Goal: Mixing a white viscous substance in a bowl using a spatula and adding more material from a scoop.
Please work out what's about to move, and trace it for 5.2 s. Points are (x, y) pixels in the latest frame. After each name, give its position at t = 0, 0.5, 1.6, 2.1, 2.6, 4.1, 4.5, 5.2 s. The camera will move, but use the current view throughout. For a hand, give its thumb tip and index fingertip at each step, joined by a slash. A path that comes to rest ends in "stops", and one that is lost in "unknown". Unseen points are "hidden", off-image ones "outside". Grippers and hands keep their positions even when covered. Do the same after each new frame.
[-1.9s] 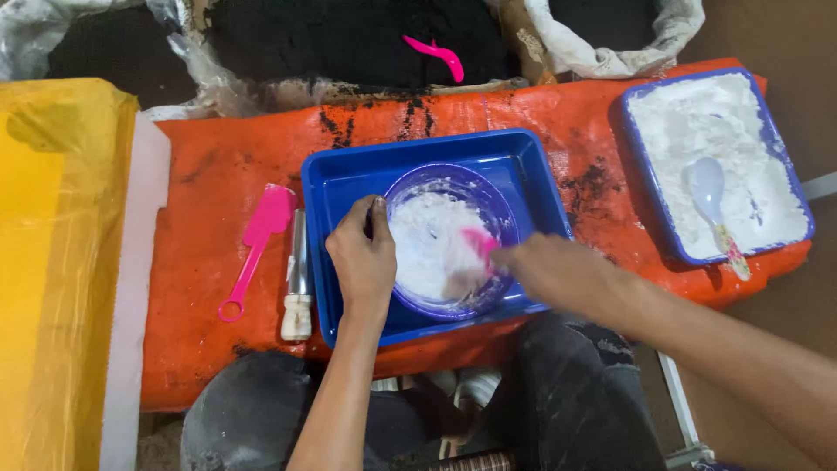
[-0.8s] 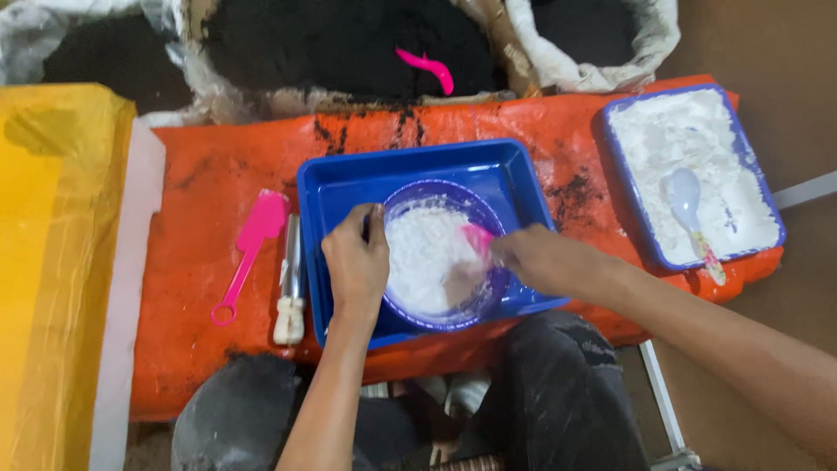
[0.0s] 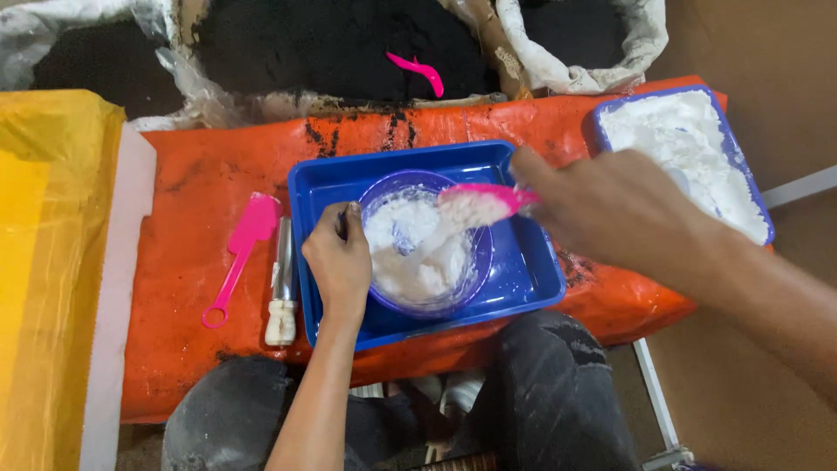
purple mixing bowl: (421, 243) (423, 246) (421, 245) (423, 244) (430, 245) (425, 248) (437, 254) (428, 247)
pink scoop-shaped mixing spatula: (494, 201) (546, 99) (537, 162) (493, 194) (497, 209) (411, 264) (464, 267) (429, 233)
left hand: (351, 208)/(358, 210) (351, 210)/(361, 232) (348, 209)/(357, 213) (350, 208)/(359, 215) (356, 209)/(366, 209) (353, 219)/(359, 219) (365, 216)/(370, 214) (359, 209)/(363, 205)
right hand: (539, 202)/(532, 160) (609, 112)/(625, 49) (595, 173)/(604, 128) (548, 205)/(553, 166) (551, 224)/(542, 180) (450, 274)/(449, 269) (507, 270)/(502, 268) (486, 238)/(469, 229)

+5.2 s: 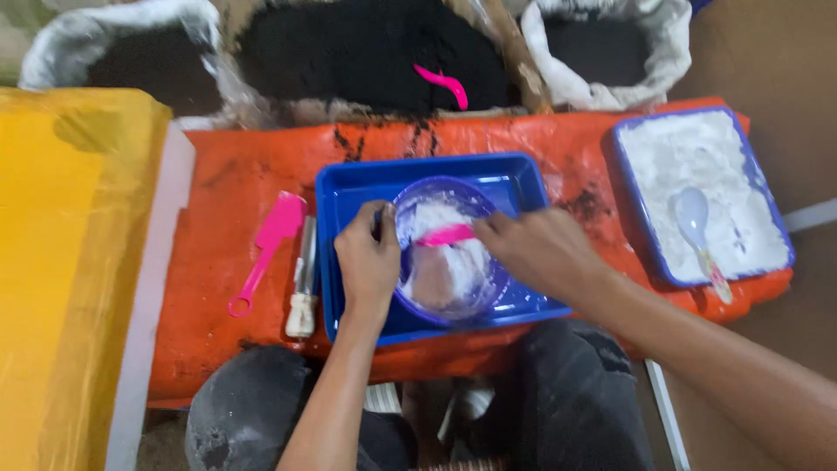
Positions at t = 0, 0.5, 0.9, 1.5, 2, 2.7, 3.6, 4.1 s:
pink scoop-shaped mixing spatula: (450, 235) (474, 256) (435, 265) (511, 176) (580, 69) (595, 57) (616, 43) (514, 154)
left hand: (385, 209)/(389, 206) (397, 207)/(396, 203) (368, 212)/(381, 221) (368, 211)/(380, 219) (369, 215)/(379, 230) stops
right hand: (505, 243)/(489, 233) (521, 265)/(516, 267) (442, 282)/(450, 293) (528, 206)/(525, 219) (596, 121)/(585, 121) (611, 114)/(601, 121) (625, 104)/(624, 115) (562, 169)/(568, 152)

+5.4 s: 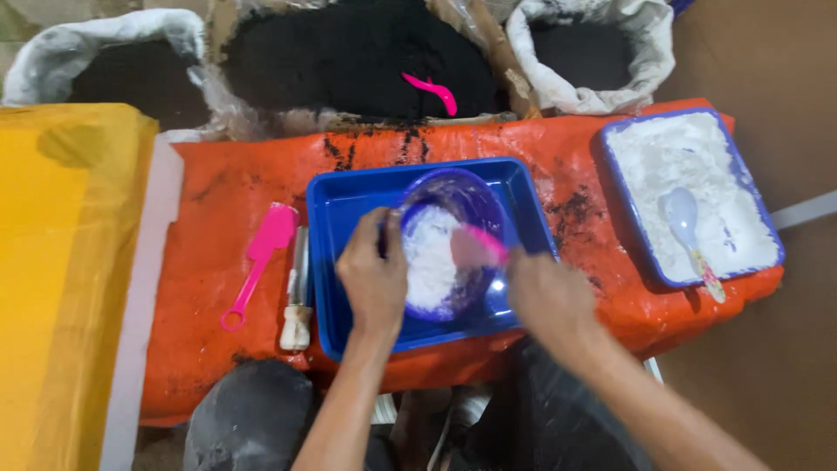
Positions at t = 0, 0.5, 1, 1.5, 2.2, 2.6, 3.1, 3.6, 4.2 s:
purple mixing bowl: (449, 245) (427, 231) (418, 224) (435, 239) stops
pink scoop-shaped mixing spatula: (485, 243) (463, 229) (413, 254) (491, 183) (557, 101) (571, 87) (577, 75) stops
left hand: (392, 214)/(389, 210) (366, 212)/(366, 209) (349, 223)/(359, 228) (357, 220)/(367, 233) (354, 220)/(363, 242) stops
right hand: (525, 268)/(521, 271) (498, 246)/(500, 252) (417, 275)/(421, 298) (501, 222)/(504, 241) (562, 149)/(571, 179) (579, 136)/(598, 175) (583, 132)/(618, 171) (586, 132)/(614, 169) (586, 134)/(605, 173)

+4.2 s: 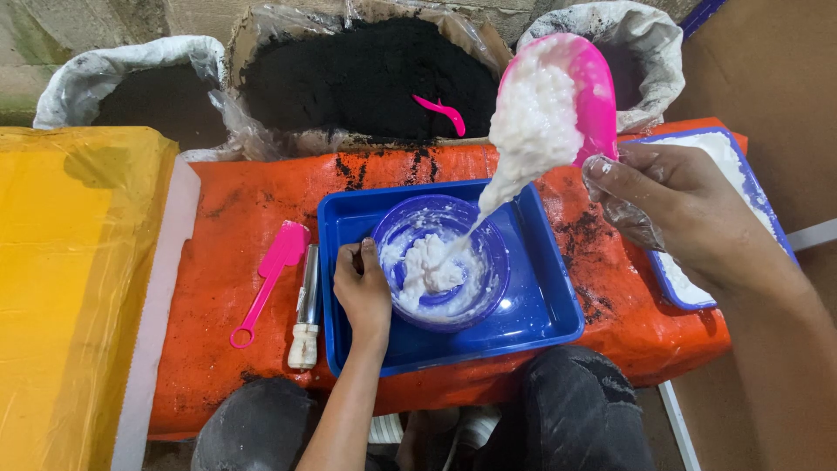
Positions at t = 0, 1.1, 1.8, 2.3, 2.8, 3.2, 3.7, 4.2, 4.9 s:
purple mixing bowl: (441, 263) (440, 263) (434, 262) (440, 269) (449, 282) (449, 287) (445, 288) (442, 284) (436, 275)
pink scoop-shaped mixing spatula: (585, 110) (496, 201) (427, 286) (462, 262) (419, 257) (469, 232) (457, 294) (445, 312) (440, 276)
left hand: (364, 242)/(372, 265) (365, 241)/(373, 255) (360, 245)/(366, 253) (370, 240)/(375, 247) (382, 244)/(393, 247) (384, 246)/(393, 247) (379, 238)/(389, 240) (373, 237)/(381, 248) (365, 240)/(373, 244)
right hand: (593, 165)/(613, 203) (535, 230)/(537, 177) (446, 316)/(432, 310) (496, 283)/(474, 282) (465, 267)/(449, 253) (517, 246)/(487, 222) (515, 291)/(482, 287) (507, 333)/(473, 301) (477, 278)/(458, 268)

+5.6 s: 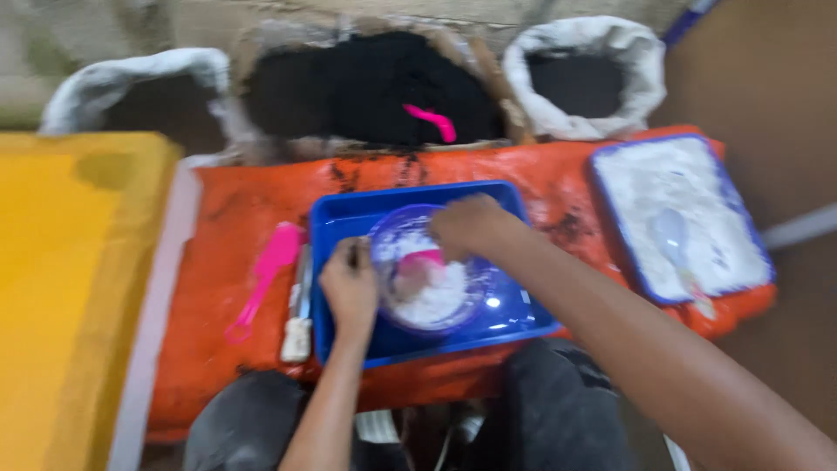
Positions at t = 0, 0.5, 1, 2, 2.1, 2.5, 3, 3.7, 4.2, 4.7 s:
purple mixing bowl: (429, 270) (438, 240) (438, 240) (416, 264) (414, 266) (409, 266) (414, 274) (425, 271) (434, 269) (431, 275)
pink scoop-shaped mixing spatula: (424, 262) (463, 214) (463, 214) (440, 295) (446, 287) (417, 301) (435, 303) (405, 267) (412, 268) (412, 265)

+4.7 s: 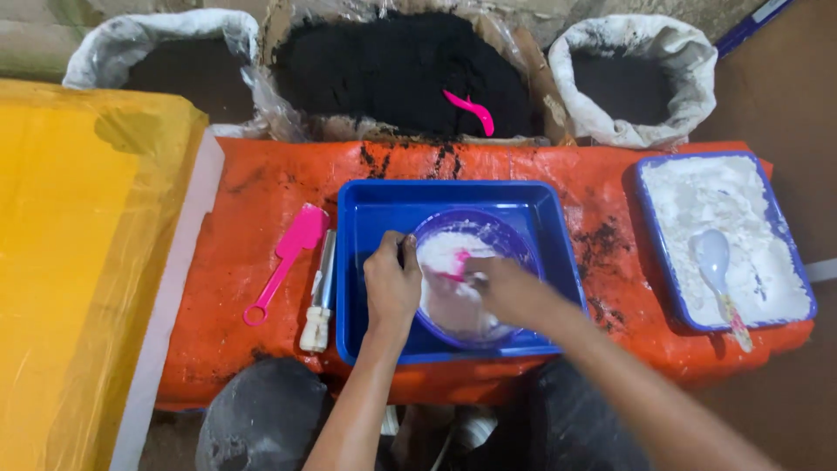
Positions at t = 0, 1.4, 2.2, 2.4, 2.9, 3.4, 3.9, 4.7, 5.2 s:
purple mixing bowl: (473, 277) (478, 264) (498, 274) (497, 274) (498, 277) (489, 281) (493, 281) (484, 293) (480, 284)
pink scoop-shaped mixing spatula: (459, 266) (468, 299) (454, 280) (469, 297) (531, 295) (503, 324) (464, 304) (513, 333) (465, 320)
left hand: (406, 240)/(409, 247) (424, 291)/(410, 287) (461, 306)/(447, 298) (456, 306)/(444, 296) (453, 298)/(444, 291) (440, 292)/(433, 290) (442, 291)/(436, 284) (420, 265)/(415, 253) (418, 264)/(416, 248)
right hand: (476, 289)/(459, 284) (500, 319)/(479, 312) (482, 286)/(470, 282) (488, 308)/(475, 305) (563, 287)/(557, 293) (536, 323)/(522, 320) (483, 308)/(473, 312) (546, 336)/(534, 346) (489, 343)/(474, 339)

